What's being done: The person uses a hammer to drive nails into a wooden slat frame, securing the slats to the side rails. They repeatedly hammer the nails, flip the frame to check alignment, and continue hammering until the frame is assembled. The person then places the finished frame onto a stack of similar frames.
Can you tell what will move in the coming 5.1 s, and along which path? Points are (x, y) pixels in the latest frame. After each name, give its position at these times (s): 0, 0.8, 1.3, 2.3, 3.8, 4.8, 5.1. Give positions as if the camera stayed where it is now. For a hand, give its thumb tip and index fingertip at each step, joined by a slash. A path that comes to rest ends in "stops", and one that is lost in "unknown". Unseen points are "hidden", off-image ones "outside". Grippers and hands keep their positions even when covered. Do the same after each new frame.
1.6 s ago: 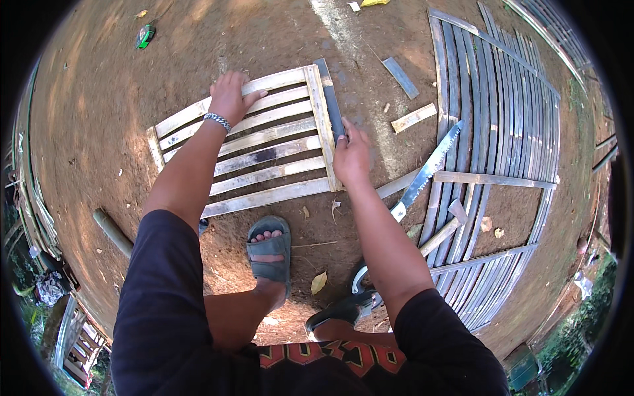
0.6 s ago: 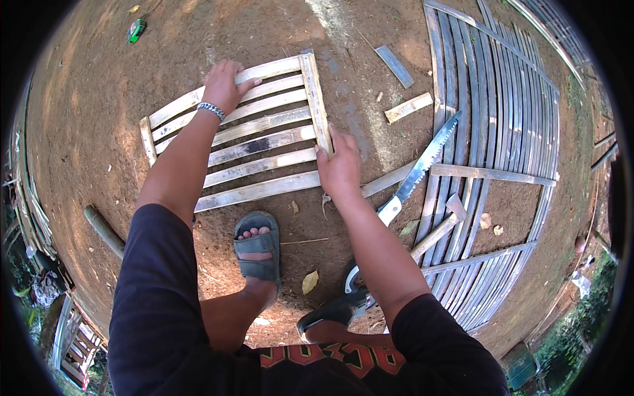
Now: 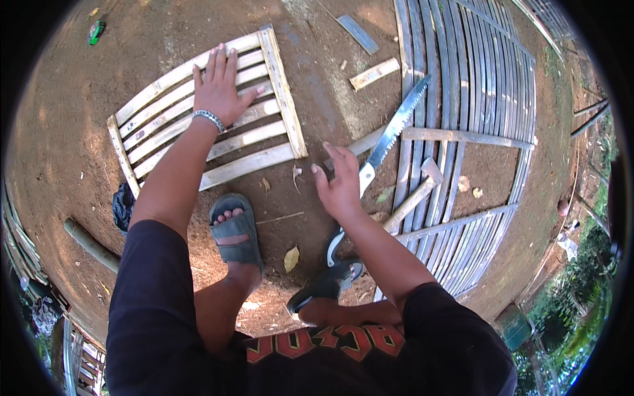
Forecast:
wooden-handled hatchet hammer: (414, 198) (427, 196) (316, 79) (301, 40) (307, 20) (329, 38) (310, 29)
right hand: (318, 169)/(328, 144) (404, 218)/(422, 215) (338, 108)/(342, 87) (326, 72)/(330, 51) (328, 65)/(333, 44) (339, 84)/(350, 70) (331, 65)/(343, 53)

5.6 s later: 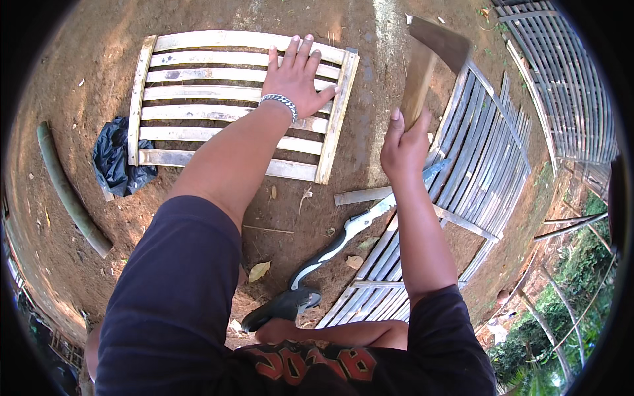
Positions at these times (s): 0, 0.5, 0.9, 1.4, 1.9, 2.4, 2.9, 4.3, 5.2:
pale bamboo slat frame: (241, 103) (241, 103) (241, 103) (241, 103) (241, 103) (241, 103) (241, 103) (247, 68) (245, 83)
wooden-handled hatchet hammer: (419, 84) (423, 59) (446, 47) (378, 89) (413, 57) (411, 91) (389, 121) (394, 246) (359, 224)
right hand: (388, 113)/(400, 112) (409, 93)/(414, 93) (427, 80)/(428, 85) (380, 118)/(392, 117) (399, 95)/(407, 105) (385, 115)/(396, 120) (385, 155)/(393, 156) (375, 272)/(374, 270) (347, 254)/(348, 252)

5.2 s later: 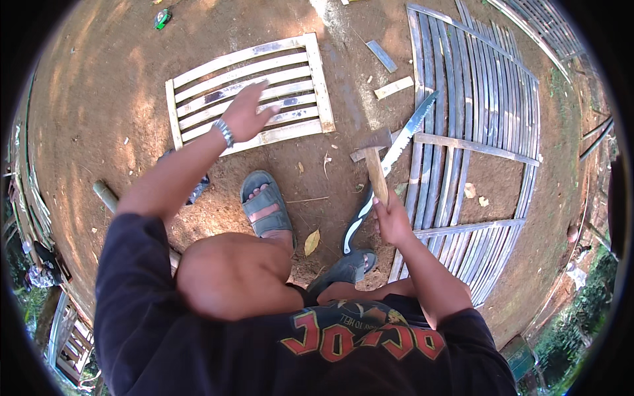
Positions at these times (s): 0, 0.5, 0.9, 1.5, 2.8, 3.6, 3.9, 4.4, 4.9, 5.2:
wooden-handled hatchet hammer: (375, 170) (357, 150) (358, 153) (359, 131) (359, 130) (366, 89) (364, 100) (396, 99) (354, 113) (358, 122)
left hand: (275, 108)/(263, 83) (302, 137)/(299, 92) (303, 130)/(302, 88) (320, 107)/(304, 76) unknown
right hand: (374, 198)/(377, 199) (351, 175)/(354, 176) (356, 178)/(361, 178) (366, 161)/(371, 144) (373, 160)/(374, 144) (372, 124)/(380, 115) (374, 134)/(381, 122) (372, 135)/(381, 125) (366, 143)/(375, 135) (368, 148)/(376, 141)

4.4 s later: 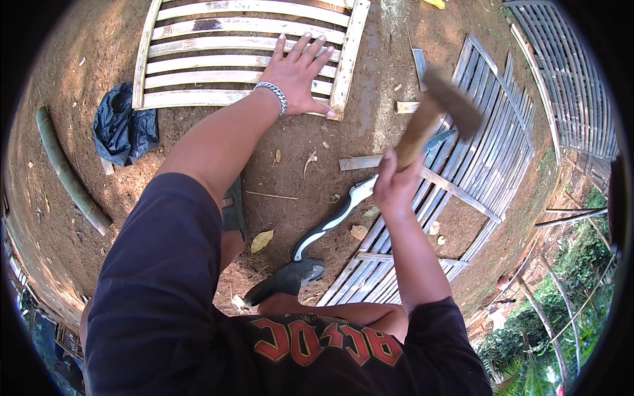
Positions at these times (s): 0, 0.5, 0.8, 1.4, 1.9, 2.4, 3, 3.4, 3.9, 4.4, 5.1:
wooden-handled hatchet hammer: (422, 127) (367, 118) (365, 129) (442, 92) (369, 117) (428, 97) (396, 73) (367, 86) (374, 79) (414, 58) (393, 75)
right hand: (378, 152)/(390, 144) (367, 158)/(379, 152) (365, 163)/(376, 157) (397, 121)/(402, 123) (370, 146)/(381, 145) (380, 139)/(389, 138) (391, 108)/(397, 114) (367, 121)/(379, 116) (377, 115)/(388, 117) (405, 99)/(410, 102) (388, 114)/(396, 119)

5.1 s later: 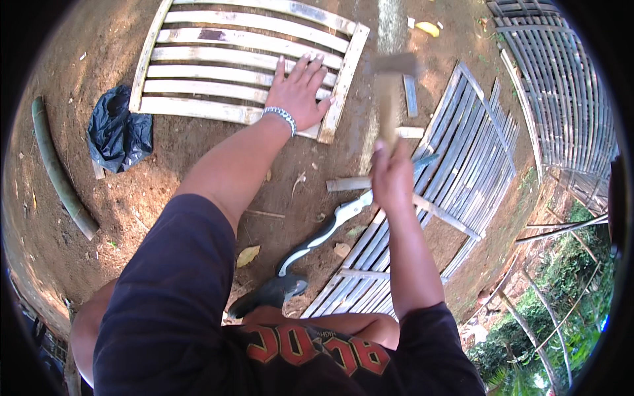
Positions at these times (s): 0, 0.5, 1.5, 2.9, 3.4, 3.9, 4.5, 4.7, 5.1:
wooden-handled hatchet hammer: (388, 103) (468, 135) (470, 99) (430, 85) (394, 84) (450, 99) (452, 62) (383, 67) (388, 86)
right hand: (380, 141)/(387, 145) (392, 141)/(399, 141) (412, 109)/(421, 111) (405, 114)/(409, 118) (391, 119)/(402, 123) (395, 118)/(400, 120) (409, 83)/(421, 82) (386, 93)/(398, 94) (381, 115)/(390, 115)

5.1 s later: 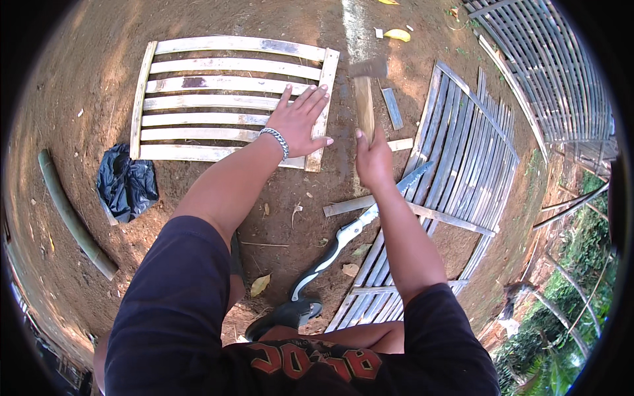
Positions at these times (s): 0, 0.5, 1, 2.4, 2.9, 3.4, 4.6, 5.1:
pale bamboo slat frame: (233, 102) (239, 102) (238, 111) (234, 117) stops
wooden-handled hatchet hammer: (365, 103) (337, 167) (335, 172) (394, 106) (361, 108) (380, 91) (423, 78) (360, 100)
left hand: (329, 136)/(326, 95) (284, 126)/(284, 105) (284, 134)/(285, 115) unknown
right hand: (362, 134)/(372, 131) (324, 197)/(330, 192) (324, 202)/(330, 196) (369, 133)/(378, 125) (365, 141)/(376, 135) (380, 129)/(390, 129) (384, 109)/(392, 111) (367, 123)/(379, 123)

